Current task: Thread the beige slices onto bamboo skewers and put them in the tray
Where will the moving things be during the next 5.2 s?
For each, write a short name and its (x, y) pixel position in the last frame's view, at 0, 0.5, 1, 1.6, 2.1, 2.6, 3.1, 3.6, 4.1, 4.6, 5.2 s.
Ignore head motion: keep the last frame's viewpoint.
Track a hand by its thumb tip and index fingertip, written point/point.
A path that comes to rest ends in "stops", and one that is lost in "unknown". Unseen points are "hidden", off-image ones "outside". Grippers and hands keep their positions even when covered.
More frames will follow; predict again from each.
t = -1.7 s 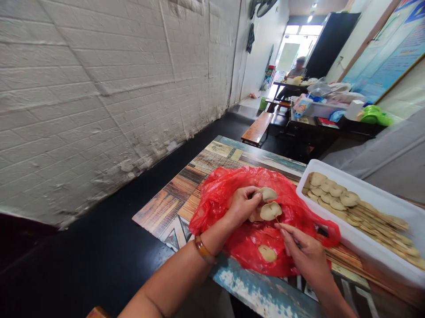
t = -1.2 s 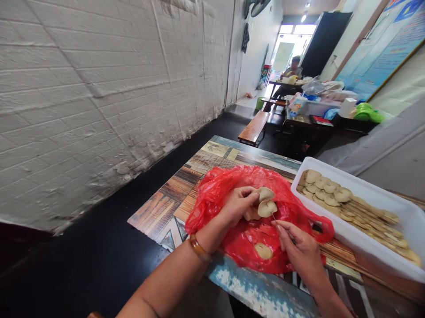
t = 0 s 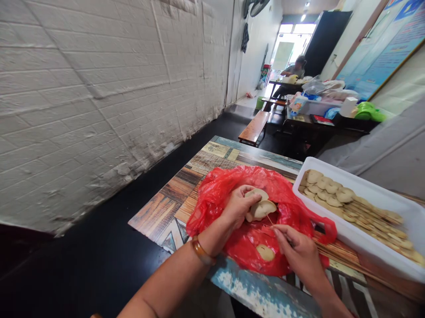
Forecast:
bamboo skewer with beige slices: (266, 211) (267, 208) (265, 206) (269, 211) (269, 213) (293, 206) (293, 207) stops
beige oval slice: (258, 196) (262, 192) (258, 190) (265, 197) (265, 198) (288, 191) (288, 191) (286, 192) stops
left hand: (264, 195)/(258, 193) (263, 193)/(267, 194) (261, 190)/(263, 193) (266, 197)/(270, 199) (265, 193)/(268, 197) (257, 191)/(259, 193) (250, 205)/(261, 201) (248, 202)/(249, 206) (252, 198)/(251, 204) (262, 213)/(259, 209) (258, 188)/(256, 193)
right hand: (277, 231)/(271, 231) (277, 229)/(271, 229) (276, 230)/(271, 231) (277, 229)/(271, 232) (275, 228)/(270, 229) (298, 222)/(292, 221) (299, 222)/(291, 225) (298, 223)/(291, 224) stops

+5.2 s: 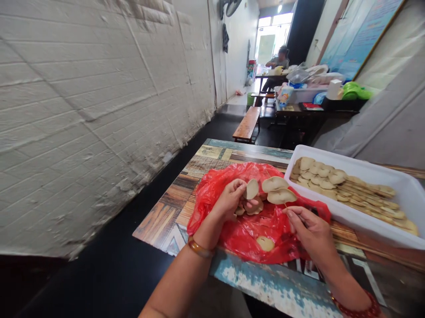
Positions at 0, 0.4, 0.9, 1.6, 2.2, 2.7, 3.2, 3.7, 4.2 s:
bamboo skewer with beige slices: (282, 198) (272, 205) (269, 208) (268, 211) (266, 210) stops
beige oval slice: (275, 185) (263, 192) (261, 196) (259, 198) stops
beige oval slice: (252, 189) (247, 181) (246, 187) (242, 181) (243, 180) (244, 180) (245, 183) stops
left hand: (248, 184)/(248, 189) (245, 183)/(244, 182) (249, 191)/(250, 184) (244, 184)/(243, 181) (245, 185)/(244, 182) (246, 185)/(244, 182) (247, 186)/(247, 183) (251, 189)/(250, 183) (248, 185)/(248, 188)
right hand: (288, 213)/(283, 212) (280, 219)/(276, 220) (278, 221)/(274, 222) (277, 223)/(271, 222) stops

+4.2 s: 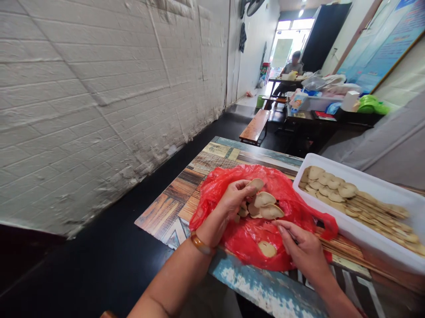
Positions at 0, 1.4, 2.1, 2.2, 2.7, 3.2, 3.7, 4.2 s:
bamboo skewer with beige slices: (271, 213) (270, 214) (271, 213) (271, 213) (270, 212) (266, 211) (262, 209) (262, 210)
left hand: (258, 187)/(256, 189) (252, 189)/(249, 195) (255, 188)/(254, 193) stops

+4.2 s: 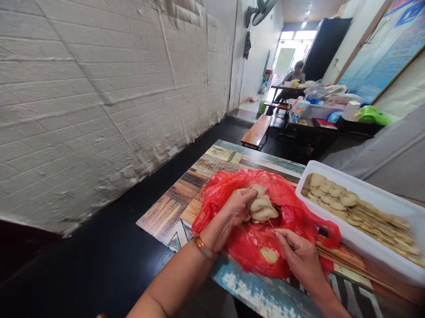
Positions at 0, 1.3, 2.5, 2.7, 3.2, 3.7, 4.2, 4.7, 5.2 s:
bamboo skewer with beige slices: (266, 215) (273, 215) (274, 212) (279, 216) (281, 227) (277, 235) (271, 234) (273, 231) (302, 216)
beige oval slice: (260, 203) (268, 203) (270, 199) (275, 202) (277, 214) (269, 221) (263, 221) (266, 218) (296, 202)
beige oval slice: (257, 191) hidden (262, 188) (267, 188) (269, 199) (263, 203) (257, 207) (259, 204) (292, 188)
right hand: (278, 234)/(270, 235) (279, 227)/(272, 229) (278, 226)/(271, 226) (282, 228)/(273, 230) (284, 237)/(275, 240) (282, 245)/(271, 248) (277, 248)/(271, 251) (280, 241)/(272, 242) (308, 229)/(297, 231)

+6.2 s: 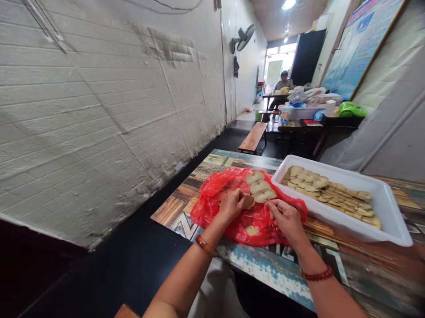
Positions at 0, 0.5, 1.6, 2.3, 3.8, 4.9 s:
bamboo skewer with beige slices: (264, 196) (266, 196) (265, 196) (267, 196) (257, 206) (256, 205)
beige oval slice: (260, 187) (260, 187) (260, 187) (262, 186) (250, 198) (250, 198)
beige oval slice: (255, 178) (256, 178) (255, 178) (257, 176) (245, 189) (244, 189)
beige oval slice: hidden hidden (253, 207) (239, 175) (233, 175) (234, 176)
left hand: (245, 200)/(245, 199) (250, 206)/(249, 199) (253, 213)/(253, 208) (236, 176)/(238, 176) (233, 176)/(233, 174) (235, 179)/(235, 177)
right hand: (269, 203)/(267, 210) (269, 203)/(268, 210) (269, 202)/(266, 206) (270, 203)/(268, 209) (258, 212)/(258, 217) (257, 212)/(256, 218)

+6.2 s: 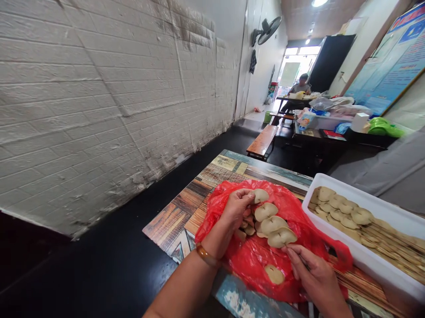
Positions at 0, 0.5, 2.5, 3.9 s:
bamboo skewer with beige slices: (282, 238) (281, 238) (275, 236) (272, 231)
beige oval slice: (274, 225) (273, 226) (269, 223) (267, 219)
right hand: (288, 252)/(284, 257) (287, 253)/(283, 253) (281, 251)/(276, 250) (282, 249)/(277, 251)

